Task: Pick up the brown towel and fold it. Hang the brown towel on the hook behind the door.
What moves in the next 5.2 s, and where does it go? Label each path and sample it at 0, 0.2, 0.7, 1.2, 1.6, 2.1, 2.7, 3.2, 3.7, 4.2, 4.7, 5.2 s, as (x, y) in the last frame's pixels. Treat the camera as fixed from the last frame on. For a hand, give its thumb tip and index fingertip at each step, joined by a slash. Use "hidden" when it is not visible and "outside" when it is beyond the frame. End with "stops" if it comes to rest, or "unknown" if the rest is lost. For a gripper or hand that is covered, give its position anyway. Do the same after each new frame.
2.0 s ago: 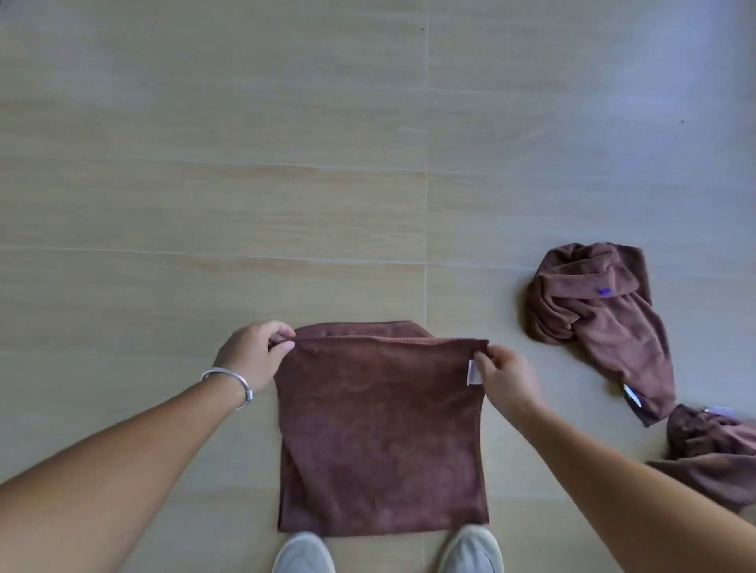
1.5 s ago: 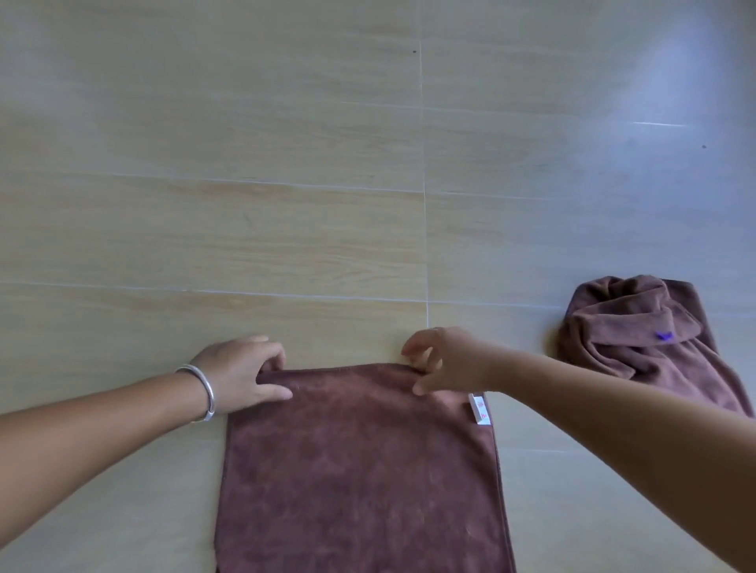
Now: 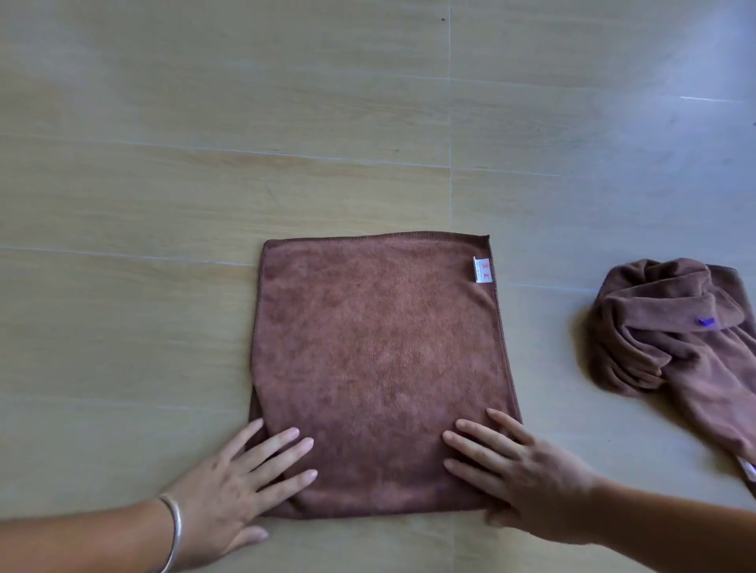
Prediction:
brown towel: (382, 372) (381, 375) (373, 298) hidden hidden hidden hidden hidden hidden hidden hidden hidden
left hand: (259, 546)/(311, 464) (279, 482)/(297, 472) (95, 367)/(156, 337) unknown
right hand: (498, 525)/(456, 460) (487, 481)/(451, 458) (624, 340)/(639, 297) unknown

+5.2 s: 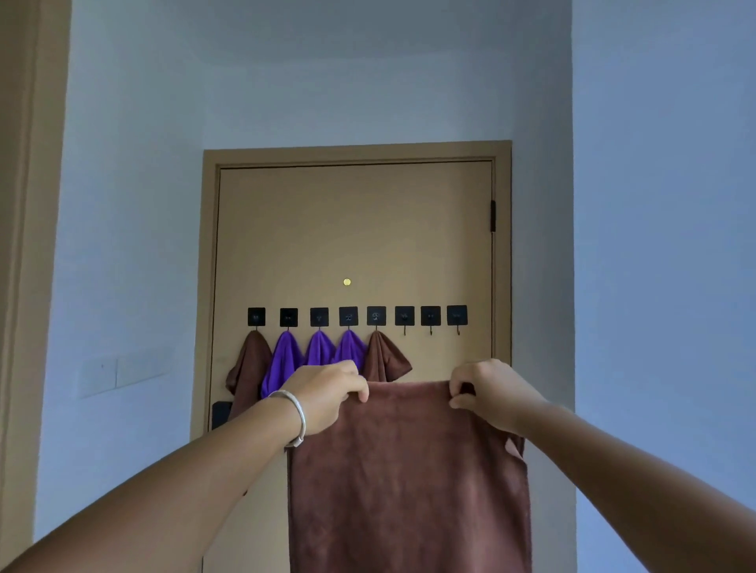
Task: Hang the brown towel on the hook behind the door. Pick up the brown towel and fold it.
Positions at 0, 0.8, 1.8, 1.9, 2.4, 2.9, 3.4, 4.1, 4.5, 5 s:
brown towel: (409, 482) (406, 380) (398, 378) (399, 380) (407, 377) (406, 395) hidden hidden hidden hidden
left hand: (342, 390)/(366, 396) (371, 339)/(394, 338) (399, 344)/(399, 344) (400, 348)/(400, 350) (399, 341)/(399, 344) (465, 356)/(465, 328) (566, 408)/(574, 360) unknown
right hand: (451, 400)/(457, 405) (431, 335)/(416, 334) (415, 345)/(413, 338) (415, 347)/(413, 341) (420, 348)/(415, 347) (486, 361)/(491, 351) (587, 429)/(607, 410) unknown

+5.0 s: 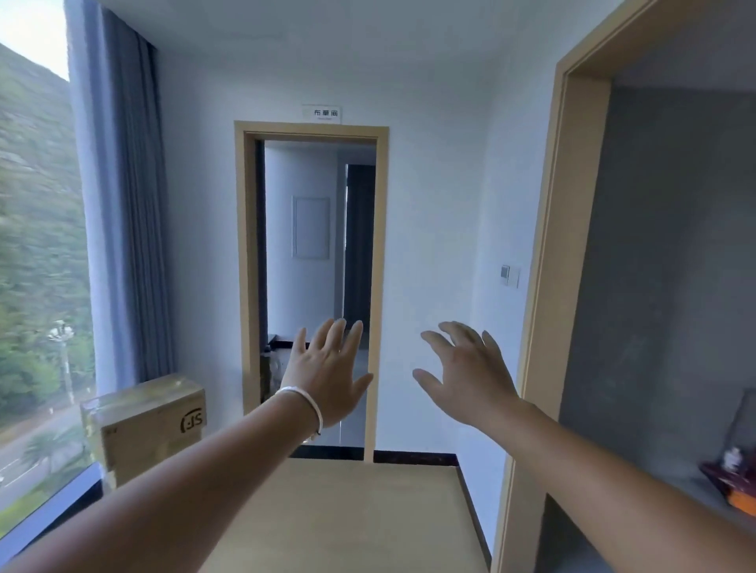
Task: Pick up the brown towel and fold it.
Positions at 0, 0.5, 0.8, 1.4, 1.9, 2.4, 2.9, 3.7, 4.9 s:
left hand: (374, 368)/(359, 316) (355, 317)/(348, 284) (358, 311)/(352, 282) (377, 294)/(372, 275) (360, 289)/(355, 274) (306, 292)/(298, 279) (243, 323)/(227, 312) (209, 406)/(186, 410) outside
right hand: (417, 366)/(424, 329) (384, 319)/(393, 298) (383, 312)/(390, 293) (395, 293)/(400, 281) (374, 288)/(376, 278) (318, 291)/(317, 282) (256, 316)/(248, 309) (217, 390)/(201, 392) outside

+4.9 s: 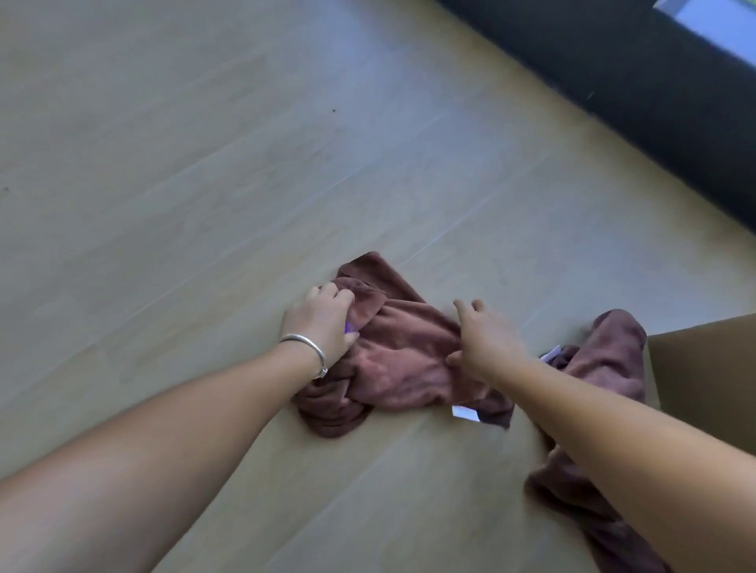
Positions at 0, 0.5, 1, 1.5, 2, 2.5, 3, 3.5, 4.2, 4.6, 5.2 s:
brown towel with purple speck: (393, 351) (357, 332) (358, 361) (374, 352) (347, 307) hidden hidden hidden outside (254, 572) (253, 522)
left hand: (360, 330)/(351, 300) (257, 299)/(221, 268) (380, 322)/(426, 282) (344, 352)/(339, 333) (227, 242)/(203, 231) unknown
right hand: (446, 357)/(459, 310) (446, 305)/(460, 308) (449, 329)/(413, 310) (474, 325)/(480, 330) (462, 195)/(458, 193) unknown

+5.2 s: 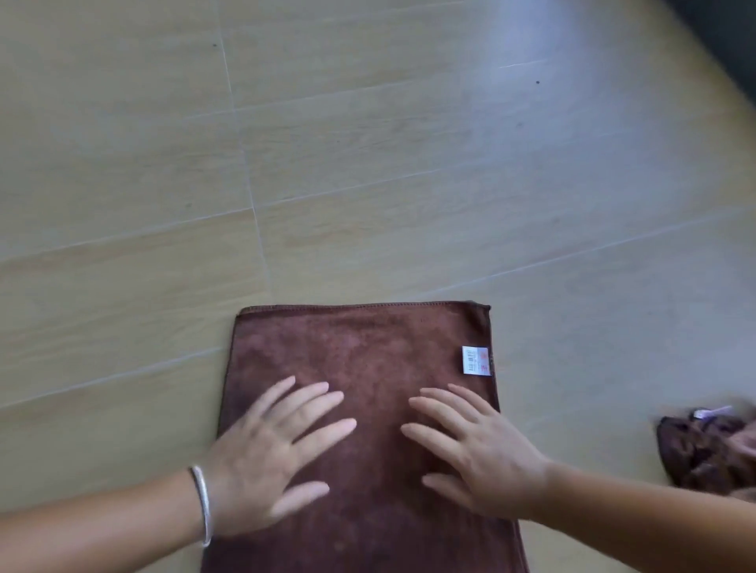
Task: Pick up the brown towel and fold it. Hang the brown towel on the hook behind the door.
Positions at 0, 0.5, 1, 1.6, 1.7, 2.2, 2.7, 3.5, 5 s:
brown towel with purple speck: (369, 437) (366, 305) (366, 304) (264, 362) hidden hidden hidden hidden hidden
left hand: (326, 483)/(345, 419) (331, 341)/(337, 289) (272, 402)/(296, 394) unknown
right hand: (427, 475)/(411, 426) (421, 348)/(416, 298) (451, 414)/(430, 385) unknown

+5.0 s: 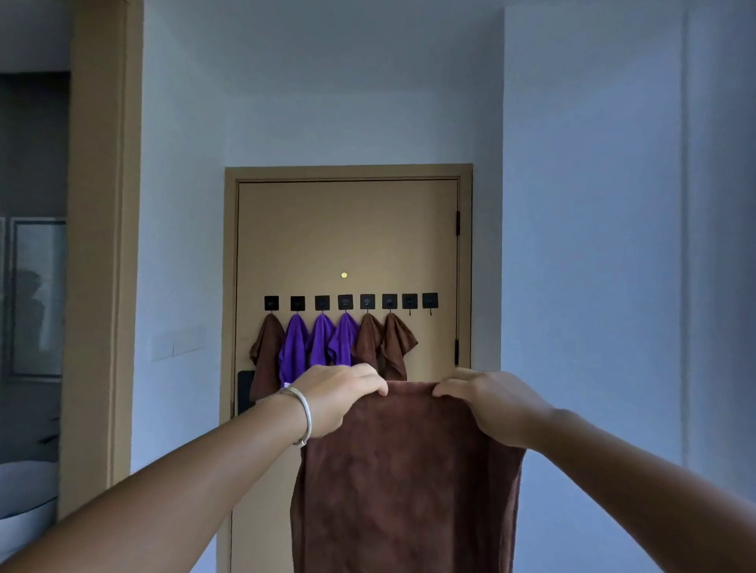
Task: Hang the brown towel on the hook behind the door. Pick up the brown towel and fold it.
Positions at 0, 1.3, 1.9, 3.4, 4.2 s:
brown towel with purple speck: (405, 479) (399, 341) (409, 334) (401, 344) hidden
left hand: (334, 397)/(386, 390) (390, 315)/(403, 314) (399, 314)/(407, 312) (414, 319)/(413, 301) (442, 335)/(454, 309)
right hand: (468, 396)/(427, 391) (431, 311)/(418, 309) (425, 311)/(418, 308) (424, 323)/(432, 312) (451, 336)/(465, 316)

